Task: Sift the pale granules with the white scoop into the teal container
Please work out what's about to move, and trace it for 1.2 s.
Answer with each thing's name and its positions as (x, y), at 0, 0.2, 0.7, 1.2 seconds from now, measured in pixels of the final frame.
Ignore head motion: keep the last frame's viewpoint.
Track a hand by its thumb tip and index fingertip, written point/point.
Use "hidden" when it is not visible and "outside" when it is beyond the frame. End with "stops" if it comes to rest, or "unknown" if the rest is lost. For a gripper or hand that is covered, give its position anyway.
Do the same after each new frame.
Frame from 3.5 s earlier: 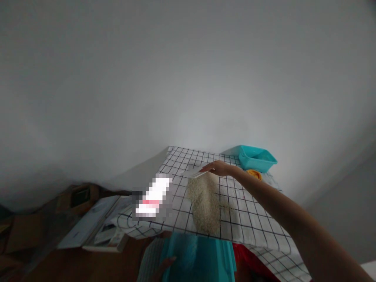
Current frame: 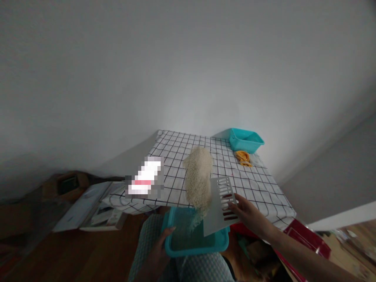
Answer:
white slotted scoop: (219, 204) (223, 189) (219, 160) (217, 182)
right hand: (227, 200)/(223, 199) (230, 187)/(227, 186) (224, 159)/(223, 160) (218, 181)/(218, 181)

